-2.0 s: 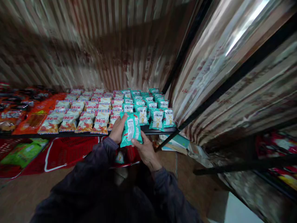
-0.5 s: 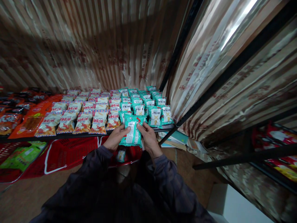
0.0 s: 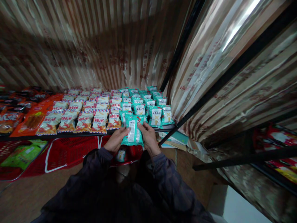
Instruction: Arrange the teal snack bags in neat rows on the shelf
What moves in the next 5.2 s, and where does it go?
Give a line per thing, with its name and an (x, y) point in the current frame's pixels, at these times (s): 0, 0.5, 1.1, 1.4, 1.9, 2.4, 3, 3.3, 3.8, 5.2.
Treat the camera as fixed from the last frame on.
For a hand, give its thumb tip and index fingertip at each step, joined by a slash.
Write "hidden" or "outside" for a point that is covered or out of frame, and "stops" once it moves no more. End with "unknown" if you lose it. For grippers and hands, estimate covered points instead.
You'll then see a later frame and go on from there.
teal snack bag: (133, 130) (136, 125) (133, 124) (132, 122) (137, 122) (131, 127) (132, 131) (139, 130) (140, 131) (153, 129)
left hand: (133, 129)/(136, 128) (136, 135)/(136, 129) (133, 134)/(130, 125) (131, 134)/(127, 124) (136, 141)/(137, 126) (128, 112)/(129, 109) (137, 113)/(131, 113) (134, 113)/(132, 115) (135, 115)/(130, 117) (148, 139)/(147, 133)
right hand: (138, 124)/(138, 125) (141, 118)/(140, 120) (140, 124)/(145, 114) (136, 128)/(133, 120) (134, 130)/(139, 118) (136, 134)/(137, 122) (142, 133)/(138, 125) (147, 130)/(144, 126) (148, 132)/(143, 127) (156, 134)/(161, 127)

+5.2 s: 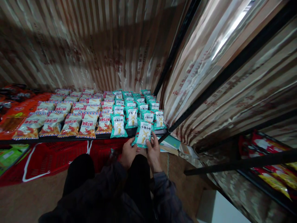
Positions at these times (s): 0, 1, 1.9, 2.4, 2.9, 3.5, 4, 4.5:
teal snack bag: (144, 134) (135, 123) (136, 122) (136, 123) (137, 123) stops
left hand: (139, 145)/(138, 138) (133, 137)/(132, 129) (137, 133)/(143, 126) (137, 132)/(140, 125) (138, 132)/(140, 125) (141, 130)/(143, 123) (141, 127)/(142, 120) (142, 124)/(141, 115)
right hand: (147, 140)/(152, 132) (141, 128)/(142, 121) (141, 129)/(143, 121) (142, 128)/(142, 120) (149, 130)/(150, 122) (149, 125)/(155, 116) (146, 123)/(149, 114) (145, 122)/(146, 113)

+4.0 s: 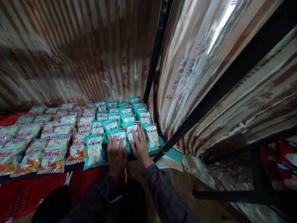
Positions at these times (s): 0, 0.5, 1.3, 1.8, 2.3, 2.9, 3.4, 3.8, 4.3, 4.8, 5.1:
teal snack bag: (152, 137) (152, 137) (152, 137) (152, 137) (151, 136) (149, 135) (149, 133) (148, 133) (148, 134) stops
left hand: (124, 149)/(123, 140) (125, 145)/(121, 134) (125, 145)/(122, 136) (125, 145)/(121, 136) (126, 145)/(121, 136) (140, 152)/(144, 143) (143, 145)/(145, 135) (145, 136)/(145, 128) (141, 140)/(143, 131) (140, 149)/(142, 139) (141, 149)/(142, 138)
right hand: (131, 142)/(132, 131) (129, 140)/(129, 129) (130, 140)/(129, 130) (131, 141)/(131, 130) (142, 141)/(145, 130) (147, 139)/(152, 128) (147, 135)/(151, 126) (148, 134)/(152, 126) (150, 136)/(152, 126) (148, 137)/(150, 128) (146, 136)/(150, 127)

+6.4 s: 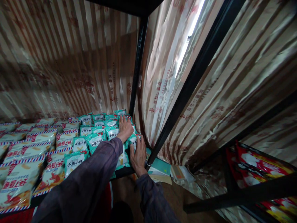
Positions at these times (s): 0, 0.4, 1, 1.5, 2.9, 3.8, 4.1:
teal snack bag: (122, 158) (122, 158) (122, 158) (116, 152) stops
left hand: (129, 126)/(128, 119) (129, 127)/(129, 119) (125, 127)/(128, 126) (129, 143)/(129, 135) (121, 166)/(118, 157) stops
right hand: (133, 145)/(137, 136) (135, 135)/(137, 130) (135, 134)/(135, 129) (137, 136)/(137, 130) (122, 164)/(123, 152) (122, 166)/(122, 155) (121, 167)/(122, 155)

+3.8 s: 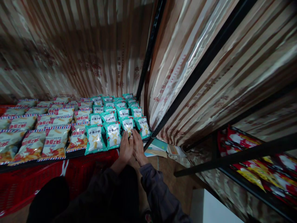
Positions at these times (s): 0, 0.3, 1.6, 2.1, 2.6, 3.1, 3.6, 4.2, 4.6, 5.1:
teal snack bag: (95, 139) (95, 139) (95, 139) (95, 139) (95, 139) (95, 139) (95, 138) (97, 135) stops
left hand: (131, 138)/(128, 132) (131, 138)/(128, 132) (117, 149)/(118, 140) (114, 151)/(114, 139) (115, 149)/(116, 138) (114, 149)/(117, 139) (100, 155)/(103, 144) (93, 152)/(94, 141) (94, 147)/(93, 138) (96, 146)/(94, 136)
right hand: (132, 138)/(131, 130) (132, 139)/(132, 130) (125, 138)/(124, 130) (118, 138)/(118, 131) (119, 138)/(119, 130) (119, 140)/(119, 131) (108, 147)/(106, 137) (95, 146)/(95, 136) (97, 143)/(94, 134) (109, 142)/(109, 131)

